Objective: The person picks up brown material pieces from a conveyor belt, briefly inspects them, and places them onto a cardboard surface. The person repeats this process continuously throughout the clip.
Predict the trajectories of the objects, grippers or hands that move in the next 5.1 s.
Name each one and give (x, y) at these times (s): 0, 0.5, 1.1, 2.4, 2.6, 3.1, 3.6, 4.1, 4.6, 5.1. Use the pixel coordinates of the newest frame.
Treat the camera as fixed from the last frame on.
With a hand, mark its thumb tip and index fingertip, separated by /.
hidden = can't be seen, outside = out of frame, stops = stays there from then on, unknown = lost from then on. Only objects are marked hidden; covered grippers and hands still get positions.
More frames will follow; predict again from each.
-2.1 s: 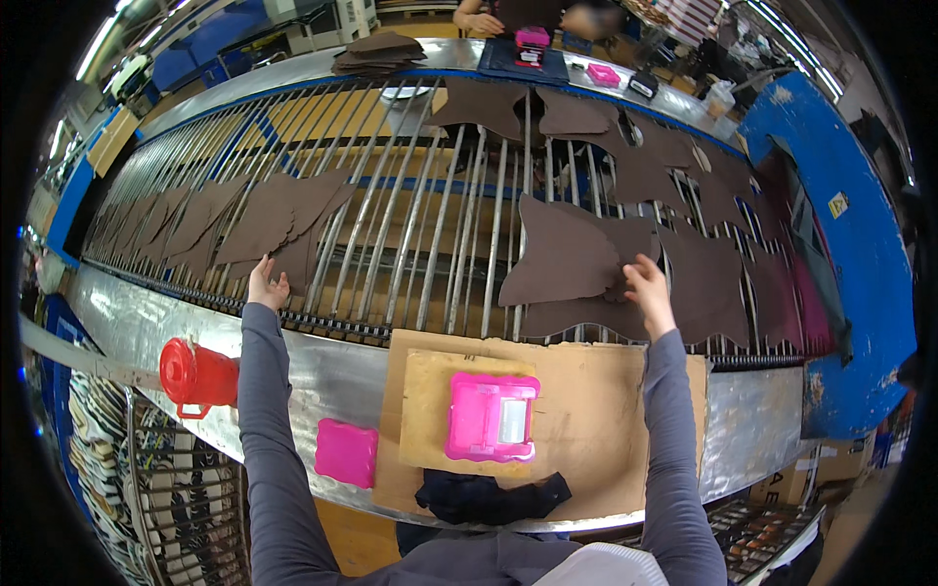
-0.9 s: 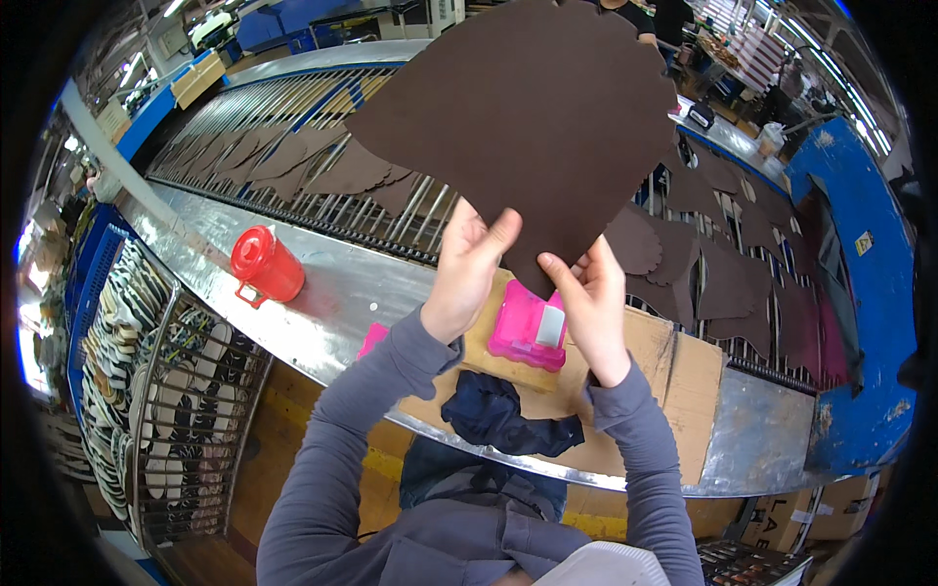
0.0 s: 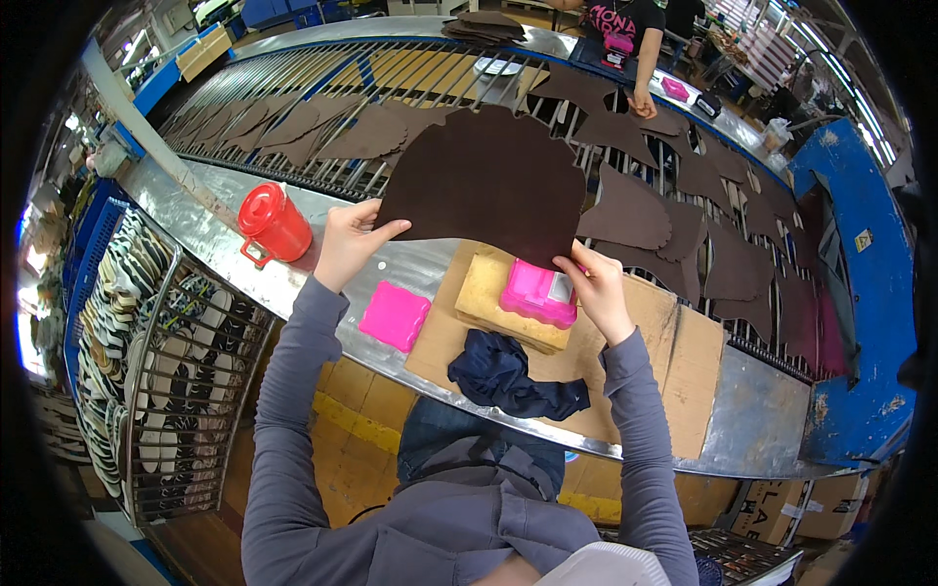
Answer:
brown scalloped material piece: (487, 183) (522, 216) (646, 298) (565, 176) (564, 176) (569, 172) (583, 185) stops
brown scalloped material piece: (369, 133) (369, 133) (369, 133) (369, 133) (369, 133) (369, 133) (398, 145) (456, 124) (566, 137) (494, 185)
left hand: (402, 226)/(402, 210) (443, 233)/(431, 226) (569, 278)/(576, 259) (514, 177)/(516, 168) (517, 177)/(517, 168) (523, 173)/(504, 159) (416, 167)/(402, 174) (421, 106)/(429, 106) (503, 148)/(506, 107) (421, 200)/(420, 172)
right hand: (560, 260)/(563, 242) (589, 281)/(594, 269) (652, 345)/(658, 339) (724, 367)/(728, 351) (721, 375)/(726, 360) (715, 374)/(719, 360) (707, 363)/(710, 349) (683, 328)/(683, 312) (652, 226)/(660, 188) (564, 264)/(579, 260)

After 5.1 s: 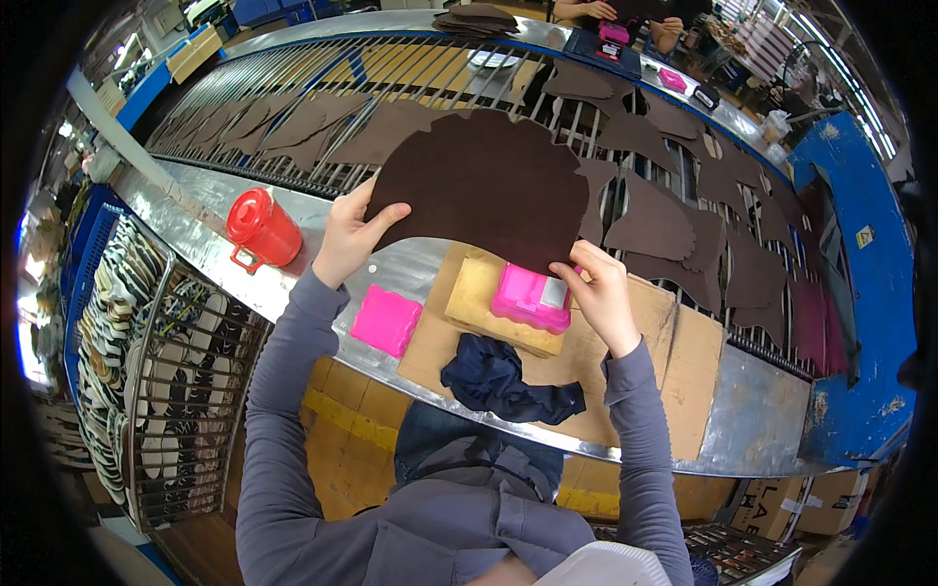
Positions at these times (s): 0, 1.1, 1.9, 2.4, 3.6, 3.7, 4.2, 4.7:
brown scalloped material piece: (481, 188) (681, 304) (570, 189) (591, 203) stops
brown scalloped material piece: (375, 135) (375, 135) (375, 135) (393, 137) (536, 182) (516, 184) (481, 221) (518, 241)
left hand: (405, 205)/(403, 175) (613, 285)/(628, 266) (502, 201)/(505, 178) (405, 152)/(393, 157) (436, 242)/(404, 139) (433, 251)/(417, 198) (393, 241)/(386, 228) (432, 241)/(426, 227)
right hand: (556, 267)/(571, 263) (687, 356)/(694, 347) (589, 240)/(589, 230) (638, 265)/(637, 256) (632, 251)/(643, 223) (620, 262)/(632, 230) (561, 275)/(570, 241) (586, 290)/(596, 275)

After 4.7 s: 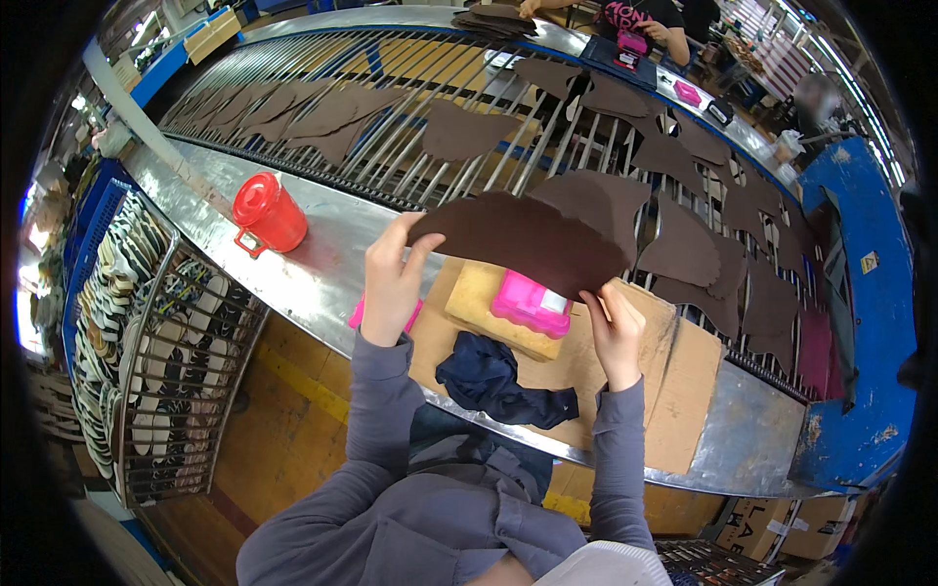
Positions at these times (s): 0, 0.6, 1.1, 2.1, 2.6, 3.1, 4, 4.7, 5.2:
brown scalloped material piece: (520, 242) (657, 325) (745, 296) (613, 161) (602, 180) (623, 194) stops
brown scalloped material piece: (463, 130) (463, 130) (463, 130) (463, 130) (463, 130) (500, 146) (602, 145) (508, 184) (488, 191)
left hand: (435, 236)/(430, 221) (594, 289)/(601, 278) (634, 274)/(669, 253) (553, 170)/(551, 161) (553, 190)/(547, 181) (474, 152)/(473, 155) (497, 61)/(491, 66) (434, 232)/(430, 219) (418, 223)/(414, 215)
right hand: (587, 296)/(597, 282) (656, 369)/(663, 361) (815, 304)/(826, 273) (634, 191)/(631, 186) (627, 210)/(636, 205) (681, 272)/(682, 258) (656, 271)/(645, 199) (585, 271)/(587, 245) (555, 267)/(560, 251)

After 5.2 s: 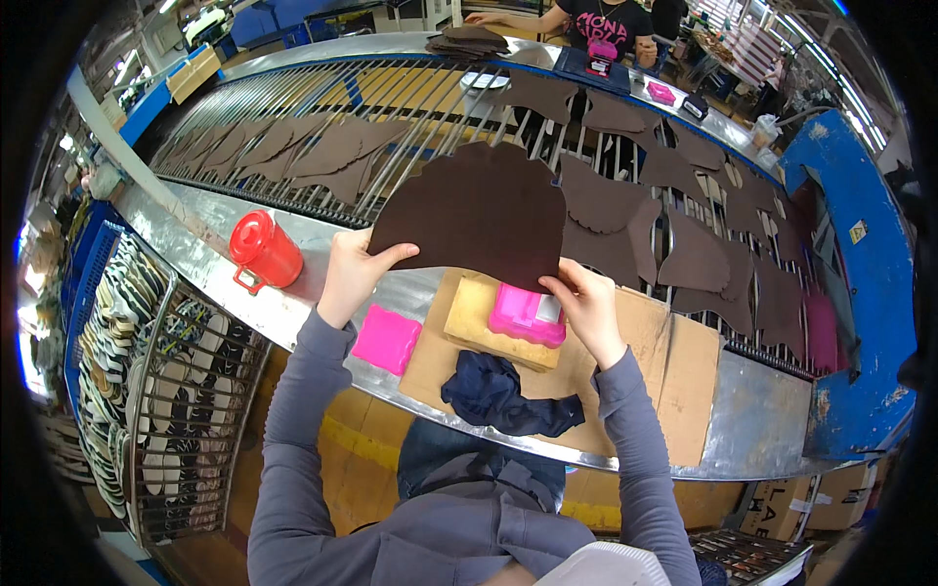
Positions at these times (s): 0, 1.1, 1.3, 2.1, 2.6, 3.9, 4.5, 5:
brown scalloped material piece: (476, 212) (670, 325) (714, 326) (596, 204) (586, 213) (612, 219) stops
brown scalloped material piece: (333, 151) (333, 151) (333, 151) (333, 151) (333, 151) (420, 121) (475, 221) (478, 207)
left hand: (412, 249)/(407, 241) (606, 311)/(613, 297) (642, 309)/(646, 295) (316, 322)/(306, 312) (299, 301)/(290, 291) (441, 213)/(426, 164) (387, 318)/(351, 270) (392, 268)/(387, 256)
right hand: (547, 279)/(550, 263) (679, 371)/(686, 364) (725, 373)/(733, 365) (610, 229)/(616, 221) (621, 245)/(612, 247) (576, 303)/(581, 243) (578, 313)/(583, 278) (564, 275)/(566, 249)

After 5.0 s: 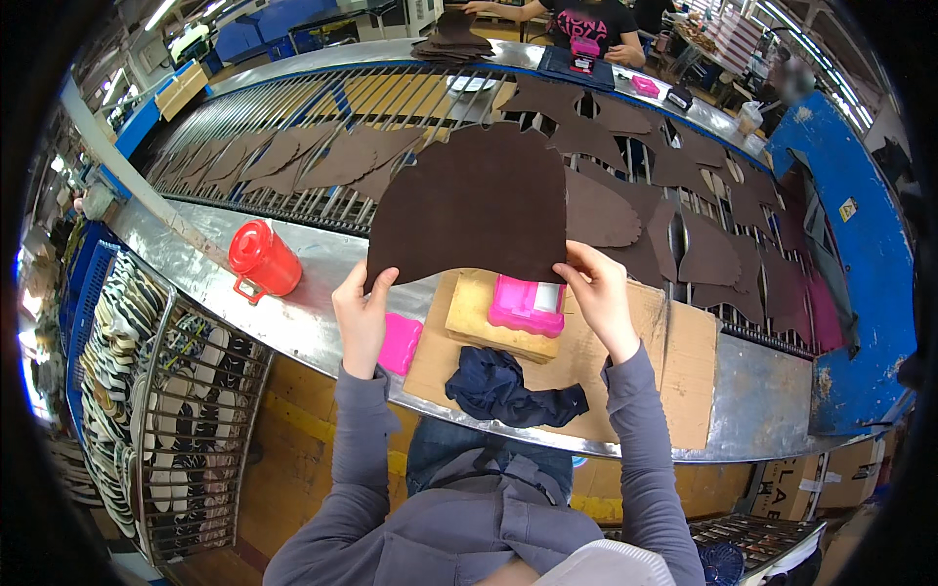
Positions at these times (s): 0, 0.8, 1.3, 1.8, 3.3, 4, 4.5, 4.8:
brown scalloped material piece: (473, 205) (503, 235) (611, 292) (668, 300) (514, 203) (547, 106) (505, 235) (518, 234)
left hand: (393, 268)/(388, 257) (423, 262)/(420, 252) (528, 275)/(533, 259) (602, 288)/(615, 274) (484, 223)/(482, 217) (478, 106)/(474, 85) (429, 206)/(444, 188) (454, 209)/(469, 188)
right hand: (560, 267)/(561, 242) (578, 287)/(582, 277) (617, 335)/(622, 334) (752, 326)/(755, 304) (696, 377)/(696, 363) (685, 250)/(703, 216) (577, 289)/(581, 276) (582, 289)/(587, 280)

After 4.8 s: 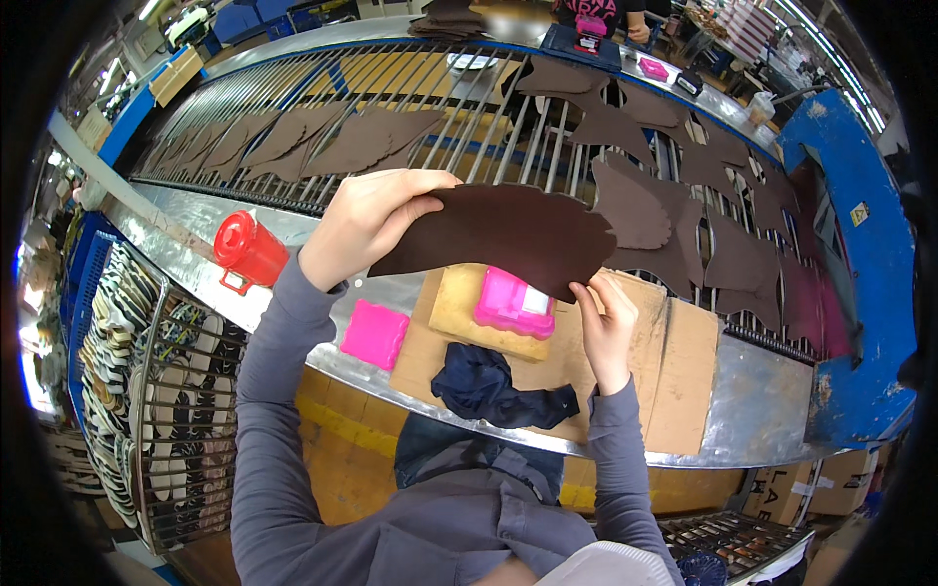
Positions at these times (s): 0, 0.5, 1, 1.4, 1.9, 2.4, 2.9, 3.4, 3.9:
brown scalloped material piece: (501, 234) (531, 255) (610, 136) (533, 135) (535, 185) (547, 208) stops
brown scalloped material piece: (359, 144) (359, 144) (359, 144) (359, 144) (359, 144) (359, 144) (377, 147) (404, 128) (545, 113)
left hand: (430, 205)/(445, 183) (468, 227)/(488, 211) (528, 119)/(542, 97) (496, 159)/(498, 147) (498, 206)/(500, 200) (501, 217)/(500, 235) (401, 175)/(396, 173) (395, 129)/(404, 128) (471, 195)/(508, 131)
right hand: (576, 289)/(582, 279) (593, 297)/(599, 292) (719, 220)/(735, 186) (618, 363)/(625, 348) (611, 376)/(616, 362) (612, 377)/(612, 366) (617, 379)/(615, 370) (611, 372)/(611, 363) (666, 246)/(685, 193)

